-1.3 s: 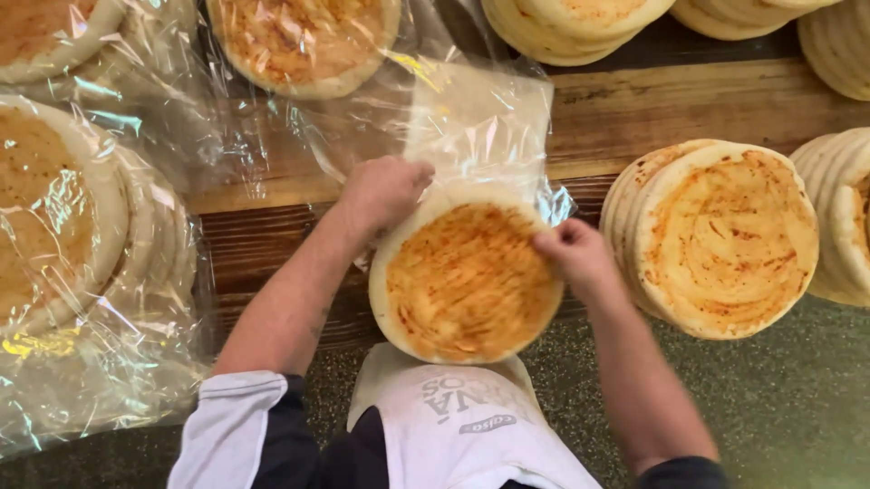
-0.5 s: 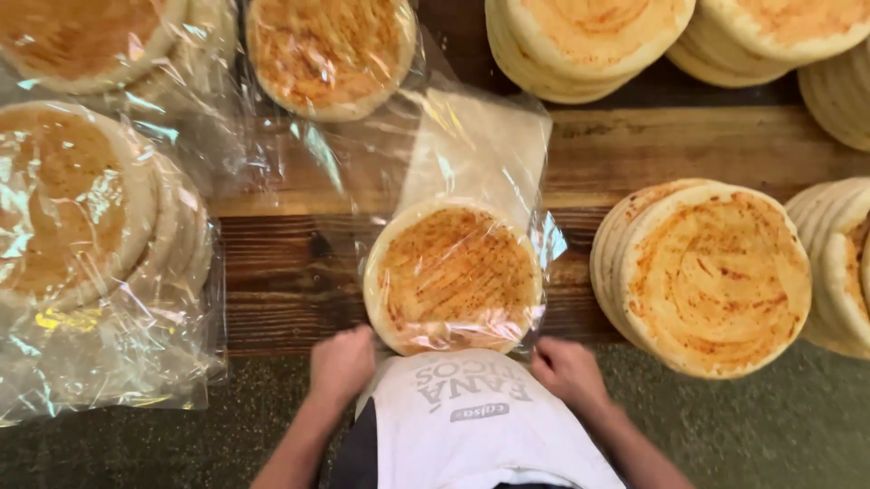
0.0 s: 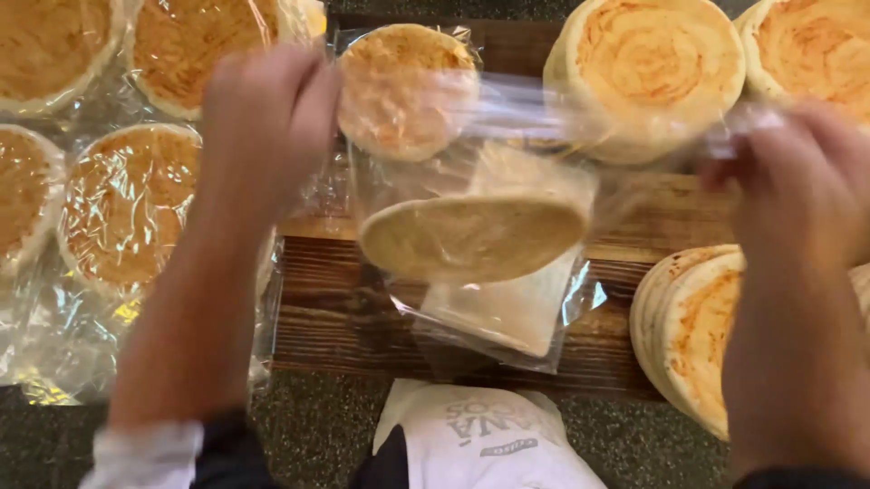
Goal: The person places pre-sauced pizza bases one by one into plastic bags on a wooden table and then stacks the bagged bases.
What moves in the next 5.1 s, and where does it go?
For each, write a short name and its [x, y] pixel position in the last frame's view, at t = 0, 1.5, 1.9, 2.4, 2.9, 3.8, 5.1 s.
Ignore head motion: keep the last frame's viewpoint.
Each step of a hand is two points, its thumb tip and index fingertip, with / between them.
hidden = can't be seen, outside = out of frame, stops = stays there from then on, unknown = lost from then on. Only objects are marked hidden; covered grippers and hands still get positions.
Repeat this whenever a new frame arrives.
sauced pizza base: [473, 238] [402, 78] stops
clear plastic bag: [478, 197] [398, 108] stops
clear plastic bag: hidden [508, 251] [505, 244] [497, 246] [502, 252] [510, 235] [520, 219]
left hand: [331, 75]/[316, 126] [534, 300]/[529, 295] [534, 319]/[534, 307] [533, 317]/[535, 299] [531, 332]/[528, 311] [430, 197]/[445, 192] [486, 252]/[503, 254]
right hand: [742, 129]/[732, 140] [547, 308]/[541, 297] [527, 289]/[527, 306] [545, 315]/[542, 303] [531, 294]/[533, 316] [579, 270]/[594, 264] [772, 329]/[781, 295]

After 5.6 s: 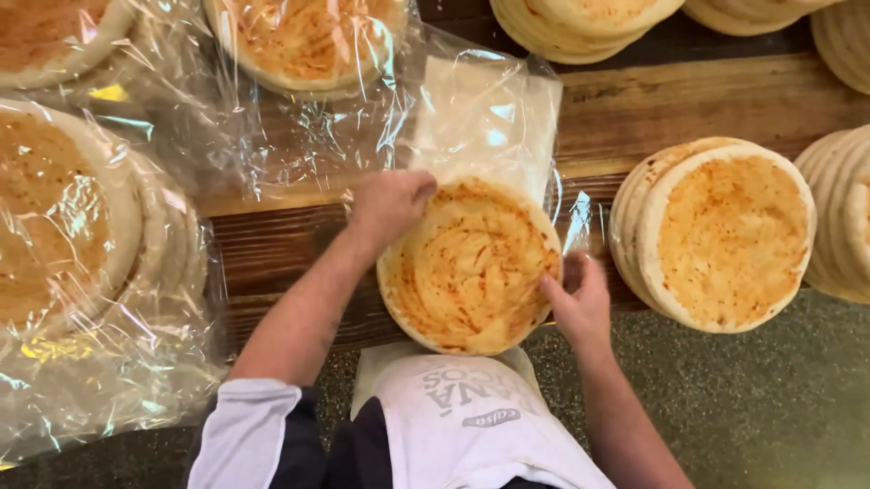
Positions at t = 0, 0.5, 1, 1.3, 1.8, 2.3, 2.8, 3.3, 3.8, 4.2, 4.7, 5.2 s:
sauced pizza base: [469, 266] [480, 263] [480, 263] [493, 231] outside outside stops
clear plastic bag: [478, 149] [470, 144] [478, 177] [485, 216] outside [311, 34] stops
clear plastic bag: hidden hidden hidden hidden hidden hidden [489, 185] [477, 185] [478, 190] [486, 189] [471, 192] [486, 172]
left hand: [433, 193]/[437, 191] [386, 232]/[376, 213] [398, 285]/[394, 288] [401, 323]/[405, 327] outside [294, 208]/[293, 193] [497, 239]/[480, 211] [517, 262]/[510, 249] [487, 266]/[470, 226] [506, 240]/[500, 197] [442, 189]/[441, 192] [463, 196]/[482, 181]
right hand: [539, 284]/[565, 257] [529, 178]/[531, 174] [570, 231]/[567, 219] [609, 270]/[603, 263] outside [494, 188]/[507, 138] [555, 243]/[568, 219] [549, 240]/[546, 237] [578, 214]/[568, 200] [551, 235]/[558, 250] [546, 247]/[539, 267] [580, 219]/[585, 215]

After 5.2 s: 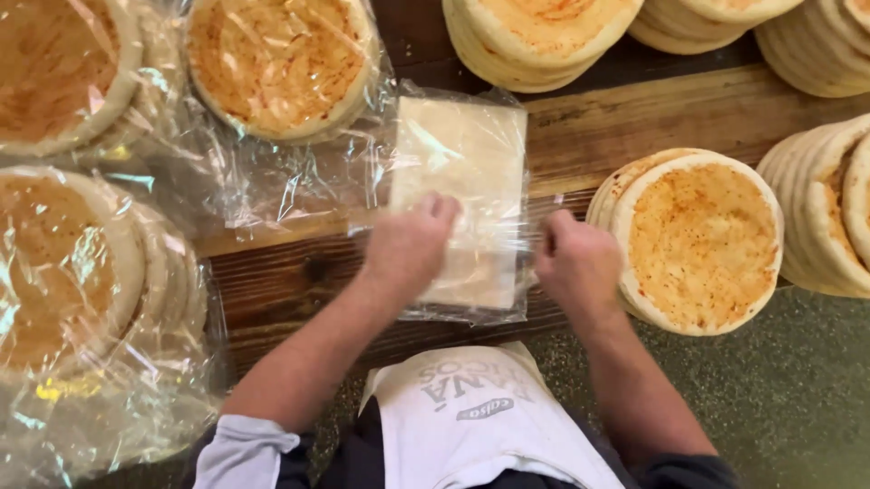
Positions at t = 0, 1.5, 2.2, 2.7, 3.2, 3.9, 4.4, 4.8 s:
sauced pizza base: [699, 242] [635, 304] [455, 295] [452, 256] [370, 151] [293, 53] stops
clear plastic bag: [459, 204] [462, 159] [456, 187] [462, 269] outside [298, 94] stops
clear plastic bag: hidden hidden hidden hidden hidden [463, 209] [499, 204] [487, 221]
flat pack of plastic bags: [457, 204] [457, 204] [457, 204] [457, 204] [457, 204] [457, 204] [501, 200] [489, 214]
left hand: [431, 229]/[446, 215] [472, 196]/[474, 199] [370, 263]/[361, 250] [317, 328]/[334, 317] outside [448, 289]/[444, 290] [498, 341]/[500, 269] [473, 328]/[459, 268]
right hand: [543, 241]/[546, 238] [719, 296]/[714, 259] [538, 255]/[535, 250] [670, 302]/[672, 269] outside [530, 294]/[530, 285] [505, 283]/[525, 252] [470, 311]/[480, 307]

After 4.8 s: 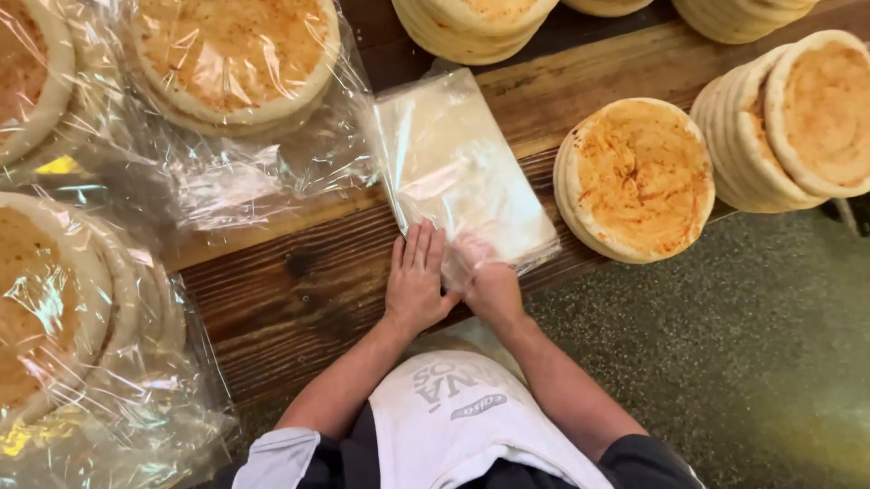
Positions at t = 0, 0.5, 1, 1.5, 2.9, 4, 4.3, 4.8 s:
clear plastic bag: [459, 183] [458, 203] [430, 190] [424, 183] [489, 191] [506, 195] [494, 186] [501, 186]
flat pack of plastic bags: [462, 174] [446, 186] [421, 183] [396, 165] [422, 172] stops
left hand: [462, 290]/[441, 230] [441, 275]/[427, 217] [445, 270]/[412, 209] [429, 232]/[423, 208] [480, 250]/[478, 204] [482, 222]/[483, 226] [520, 240]/[515, 244] [556, 249]/[531, 234]
right hand: [458, 274]/[466, 270] [456, 308]/[454, 313] [464, 278]/[460, 272] [396, 327]/[434, 204] [538, 221]/[537, 216] [550, 249]/[548, 262] [577, 251]/[559, 254] [537, 230]/[536, 239]

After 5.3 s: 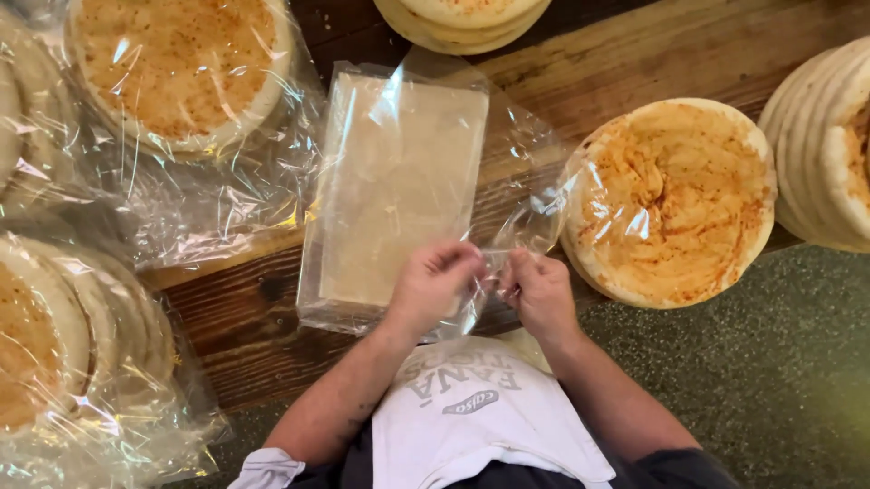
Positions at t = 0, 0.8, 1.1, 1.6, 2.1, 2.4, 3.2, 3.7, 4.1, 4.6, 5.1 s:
sauced pizza base: [670, 201] [670, 201] [670, 201] [663, 207] [770, 280] [468, 289] [405, 292] [405, 292] [386, 283] [311, 409] outside
clear plastic bag: [455, 204] [404, 191] [404, 183] [428, 175] [414, 159] [407, 158] [414, 146] [407, 160] [398, 221] [319, 298] [31, 48]
left hand: [479, 261]/[479, 255] [306, 236]/[311, 218] [386, 244]/[390, 241] [396, 231]/[400, 223] [424, 209]/[427, 189] [390, 201]/[413, 191] [333, 272]/[323, 259] [325, 245]/[316, 242] [328, 325]/[319, 325] outside outside
right hand: [511, 248]/[502, 286] [539, 222]/[549, 226] [500, 266]/[511, 236] [728, 243]/[763, 244] [855, 332]/outside [560, 270]/[571, 247] [522, 232]/[529, 230] [515, 259]/[516, 260] [496, 325]/[494, 333] [591, 24]/[596, 81] [355, 113]/[355, 115]

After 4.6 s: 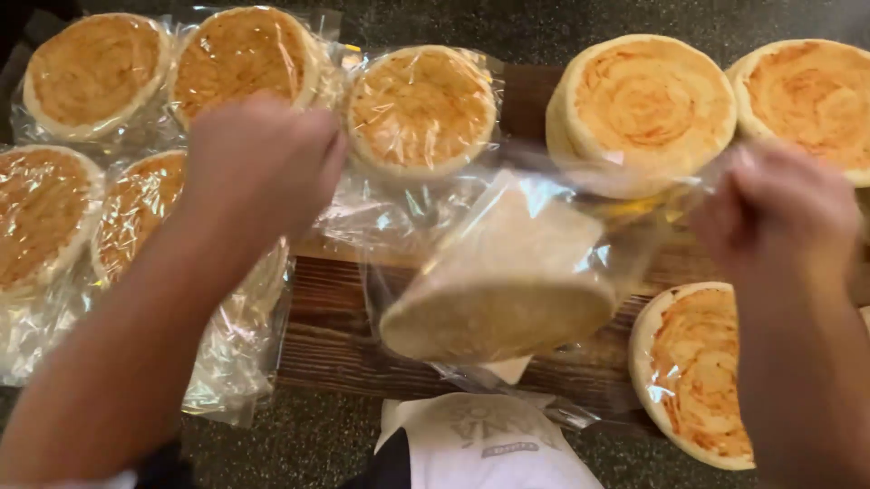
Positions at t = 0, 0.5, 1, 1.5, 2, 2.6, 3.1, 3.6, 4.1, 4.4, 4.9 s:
sauced pizza base: [498, 319] [390, 40] [401, 88] [400, 102] stops
clear plastic bag: [510, 265] [398, 78] [399, 113] [395, 133] stops
clear plastic bag: hidden hidden hidden hidden [502, 276] [522, 288] [500, 284] [500, 280] [523, 286] [517, 278] [514, 272]
flat pack of plastic bags: [500, 251] [500, 251] [500, 251] [500, 251] [500, 273] [493, 272] stops
left hand: [334, 124]/[300, 167] [266, 136]/[292, 134] [408, 188]/[408, 136] [412, 176]/[414, 157] [495, 291]/[510, 270] [530, 346]/[527, 338] [531, 372]/[523, 357] [490, 261]/[486, 263] [555, 327]/[558, 314] [461, 295]/[470, 291] [499, 271]/[510, 267]
right hand: [754, 170]/[743, 201] [548, 181]/[547, 182] [474, 93]/[478, 103] [491, 158]/[502, 147] [572, 345]/[570, 349] [577, 376]/[585, 359] [552, 357]/[551, 377] [569, 343]/[552, 384] [597, 332]/[603, 336] [620, 325]/[620, 331] [612, 317]/[606, 319]

